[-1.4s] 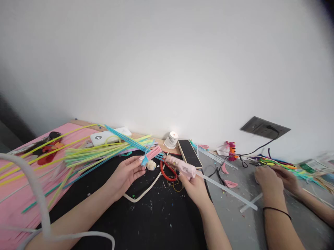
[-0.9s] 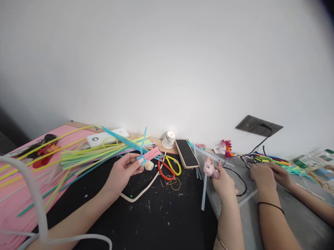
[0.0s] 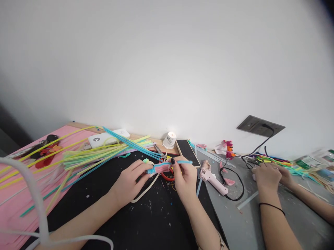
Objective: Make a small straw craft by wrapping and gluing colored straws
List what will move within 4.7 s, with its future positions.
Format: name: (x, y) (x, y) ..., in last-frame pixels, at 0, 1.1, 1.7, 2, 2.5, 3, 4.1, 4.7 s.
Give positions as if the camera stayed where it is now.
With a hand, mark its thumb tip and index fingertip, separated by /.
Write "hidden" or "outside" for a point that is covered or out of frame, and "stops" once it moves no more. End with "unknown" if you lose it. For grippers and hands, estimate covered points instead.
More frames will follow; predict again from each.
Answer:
pink straw bundle wrapped with blue straw: (159, 168) (150, 158) (150, 158) (152, 162) (154, 165) (155, 168) (155, 172) (154, 172)
left hand: (148, 172)/(154, 170) (144, 162)/(144, 160) (143, 162)/(145, 162) (145, 163)/(147, 165) (147, 166)/(148, 166) (148, 169)/(151, 165) (149, 170)/(151, 171) (149, 168)/(150, 171)
right hand: (174, 161)/(168, 164) (158, 176)/(153, 178) (159, 173)/(154, 176) (160, 173)/(154, 176) (159, 173)/(155, 177) (158, 174)/(158, 175) (158, 177)/(159, 166) (157, 178)/(157, 164)

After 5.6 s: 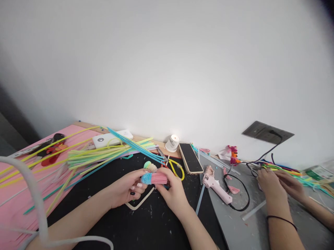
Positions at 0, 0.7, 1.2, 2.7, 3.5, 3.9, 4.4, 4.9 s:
pink straw bundle wrapped with blue straw: (154, 178) (159, 184) (158, 187) (158, 189) (159, 188) (159, 187) (159, 187) (164, 172)
left hand: (151, 171)/(149, 177) (155, 177)/(156, 173) (153, 194)/(152, 182) (153, 199)/(151, 184) (154, 199)/(153, 184) (154, 197)/(152, 182) (155, 196)/(152, 184) (150, 168)/(148, 163)
right hand: (157, 184)/(155, 173) (158, 191)/(162, 179) (157, 197)/(161, 183) (158, 197)/(162, 184) (158, 197)/(162, 184) (159, 195)/(162, 183) (158, 195)/(161, 184) (163, 177)/(169, 172)

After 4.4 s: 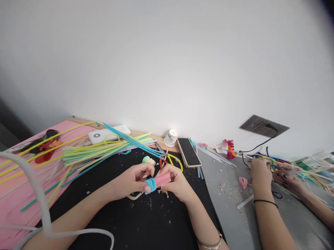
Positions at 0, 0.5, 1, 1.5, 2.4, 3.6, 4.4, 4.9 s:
pink straw bundle wrapped with blue straw: (158, 181) (163, 166) (160, 168) (160, 169) (158, 170) (158, 171) stops
left hand: (154, 190)/(151, 179) (149, 163)/(147, 157) (152, 175)/(154, 164) (151, 176)/(154, 165) (150, 175)/(152, 169) (151, 174)/(152, 170) (149, 173)/(156, 170) (149, 176)/(157, 172)
right hand: (157, 189)/(160, 178) (162, 171)/(168, 166) (159, 173)/(165, 168) (158, 173)/(164, 169) (157, 175)/(163, 171) (158, 175)/(161, 172) (158, 174)/(162, 169) (157, 175)/(159, 171)

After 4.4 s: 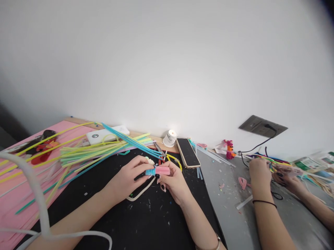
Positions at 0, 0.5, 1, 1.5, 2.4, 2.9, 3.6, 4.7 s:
pink straw bundle wrapped with blue straw: (157, 171) (156, 173) (154, 170) (154, 176) (157, 186) (158, 183) (157, 183) (158, 192)
left hand: (147, 173)/(155, 170) (147, 176)/(156, 173) (147, 174)/(152, 171) (149, 179)/(150, 181) (150, 189)/(152, 190) (154, 186)/(155, 185) (154, 185)/(155, 184) (156, 191)/(156, 191)
right hand: (157, 175)/(161, 170) (156, 176)/(158, 171) (161, 172)/(160, 165) (159, 174)/(159, 178) (157, 181)/(155, 179) (159, 175)/(158, 178) (159, 174)/(157, 178) (165, 167)/(165, 173)

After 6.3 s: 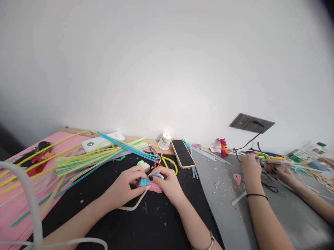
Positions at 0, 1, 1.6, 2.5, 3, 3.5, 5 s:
pink straw bundle wrapped with blue straw: (150, 185) (151, 189) (151, 187) (149, 181) (149, 176) (149, 179) (148, 170)
left hand: (147, 186)/(149, 185) (147, 189)/(150, 190) (146, 188)/(150, 188) (146, 182)/(150, 180) (145, 179)/(151, 171) (143, 180)/(150, 179) (143, 172)/(143, 168)
right hand: (151, 177)/(150, 176) (153, 174)/(156, 180) (153, 177)/(159, 183) (153, 177)/(154, 176) (153, 175)/(154, 174) (155, 171)/(156, 173) (215, 175)/(212, 166)

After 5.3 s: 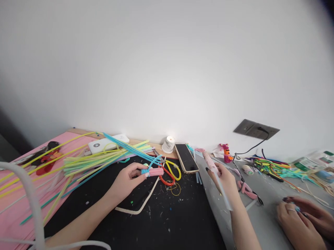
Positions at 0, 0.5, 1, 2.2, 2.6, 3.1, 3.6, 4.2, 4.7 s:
pink hot glue gun: (211, 165) (176, 178) (173, 178) stops
right hand: (210, 170)/(210, 166) (172, 182)/(170, 178) (169, 184)/(167, 179) (169, 183)/(171, 189) (169, 183)/(166, 183) (169, 184)/(166, 182) (169, 184)/(170, 188) (169, 184)/(172, 190) (169, 183)/(173, 190)

